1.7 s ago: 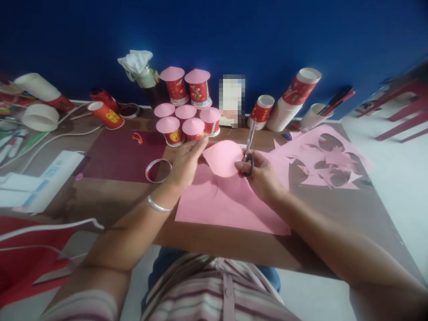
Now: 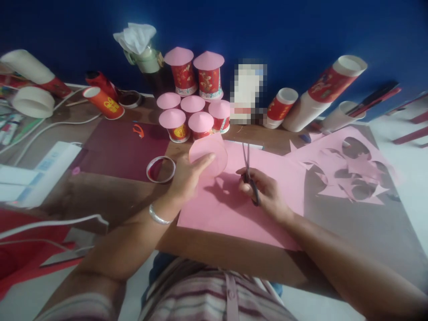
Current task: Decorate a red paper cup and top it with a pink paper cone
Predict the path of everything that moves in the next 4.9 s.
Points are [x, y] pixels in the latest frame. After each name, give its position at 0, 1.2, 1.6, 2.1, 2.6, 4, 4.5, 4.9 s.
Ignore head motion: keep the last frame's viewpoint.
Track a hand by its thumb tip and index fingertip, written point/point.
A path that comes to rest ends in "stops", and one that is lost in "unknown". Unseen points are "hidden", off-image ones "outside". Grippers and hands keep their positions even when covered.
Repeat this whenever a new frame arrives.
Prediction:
pink paper circle: [209, 156] [218, 169] [218, 169] [217, 169] [218, 169] [216, 168] stops
black-handled scissors: [249, 174] [241, 179] stops
left hand: [217, 153]/[216, 155] [228, 167]/[227, 164] [227, 166]/[227, 163] [226, 164]/[223, 162] [226, 164]/[225, 160] [227, 165]/[226, 158] stops
right hand: [237, 185]/[237, 176] [234, 192]/[244, 197] [234, 191]/[245, 197] [236, 189]/[235, 184] [233, 191]/[241, 194] [233, 191]/[233, 187] stops

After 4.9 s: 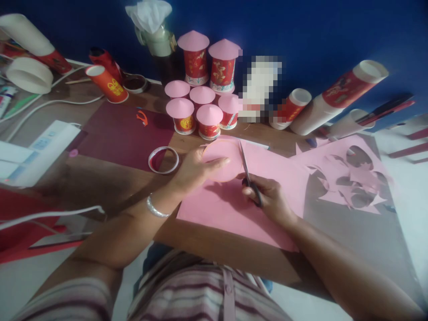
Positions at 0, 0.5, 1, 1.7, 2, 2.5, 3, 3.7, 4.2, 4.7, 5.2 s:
pink paper circle: [222, 160] [221, 158] [220, 157] [219, 155] [218, 154] stops
left hand: [234, 160]/[233, 153] [232, 158]/[229, 154] [230, 158]/[226, 152] [229, 154]/[227, 148] [227, 153]/[227, 147] [226, 151]/[225, 145] [225, 149]/[223, 145] [226, 152]/[226, 144] [226, 149]/[223, 142] [228, 152]/[226, 146] [225, 151]/[224, 142]

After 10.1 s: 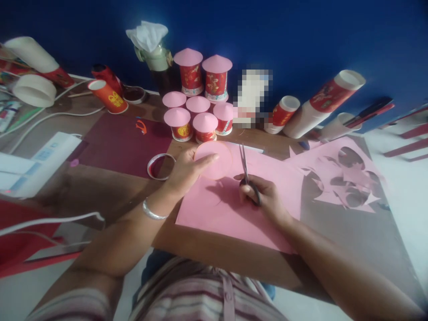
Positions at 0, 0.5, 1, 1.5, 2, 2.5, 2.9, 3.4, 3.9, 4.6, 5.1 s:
pink paper circle: [213, 160] [227, 175] [233, 174] [234, 172] [227, 178] [218, 179] [217, 180] [216, 184] [215, 185] [217, 180] [227, 175]
black-handled scissors: [246, 176] [255, 171] [260, 168] [262, 167] [254, 170] [247, 178] [241, 185] [239, 186] [238, 186] [244, 178] [255, 171]
left hand: [221, 156]/[220, 150] [235, 170]/[232, 172] [214, 148]/[216, 156] [238, 175]/[235, 167] [234, 175]/[229, 176] [228, 166]/[228, 169] [228, 169]/[227, 172] [230, 173]/[230, 176] [230, 175]/[230, 177] [228, 167]/[225, 172] [227, 162]/[222, 173]
right hand: [240, 184]/[236, 181] [241, 182]/[245, 170] [246, 178]/[249, 170] [245, 178]/[249, 170] [240, 181]/[243, 170] [242, 190]/[236, 179] [238, 200]/[240, 201] [238, 202]/[241, 203] [236, 203]/[241, 206] [242, 189]/[237, 189] [240, 185]/[244, 175]

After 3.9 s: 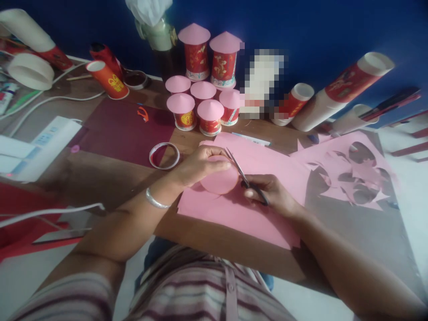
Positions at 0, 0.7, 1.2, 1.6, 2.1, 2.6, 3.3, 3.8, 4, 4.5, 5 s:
pink paper circle: [219, 175] [221, 170] [232, 166] [232, 164] [236, 166] [239, 160] [244, 166] [240, 167] [238, 162] [224, 142] [224, 147]
black-handled scissors: [243, 177] [249, 169] [261, 162] [262, 161] [268, 157] [274, 154] [274, 157] [270, 159] [270, 157] [251, 172] [247, 176]
left hand: [235, 166]/[235, 167] [234, 157]/[230, 162] [233, 151]/[227, 163] unknown
right hand: [241, 194]/[245, 197] [248, 180]/[242, 180] [245, 176]/[249, 166] [250, 171]/[250, 161] [252, 168]/[256, 160] [256, 165]/[259, 157] [256, 169]/[261, 157] [252, 170]/[257, 159] [254, 169]/[256, 158] [245, 184]/[237, 171] [240, 192]/[233, 179]

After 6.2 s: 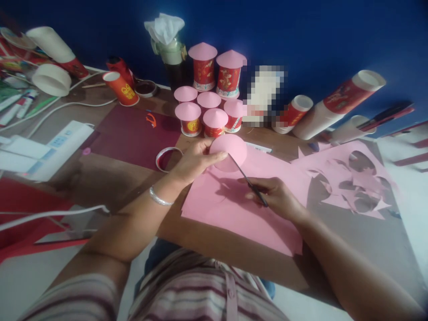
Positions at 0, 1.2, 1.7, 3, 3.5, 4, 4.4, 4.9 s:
pink paper circle: [228, 152] [229, 152] [221, 140] [224, 152] [226, 162] [225, 161] [224, 163] [235, 176]
black-handled scissors: [247, 180] [247, 180] [249, 177] [281, 192] [281, 189] [280, 185] [280, 181] [280, 181]
left hand: [230, 154]/[230, 149] [229, 154]/[231, 149] [221, 142]/[221, 140] [226, 154]/[222, 152] [226, 164]/[224, 166] [223, 163]/[220, 166] [224, 165]/[219, 157] [226, 178]/[229, 163]
right hand: [243, 196]/[236, 182] [242, 196]/[235, 182] [257, 186]/[249, 175] [292, 189]/[289, 191] [302, 186]/[291, 185] [259, 163]/[254, 167] unknown

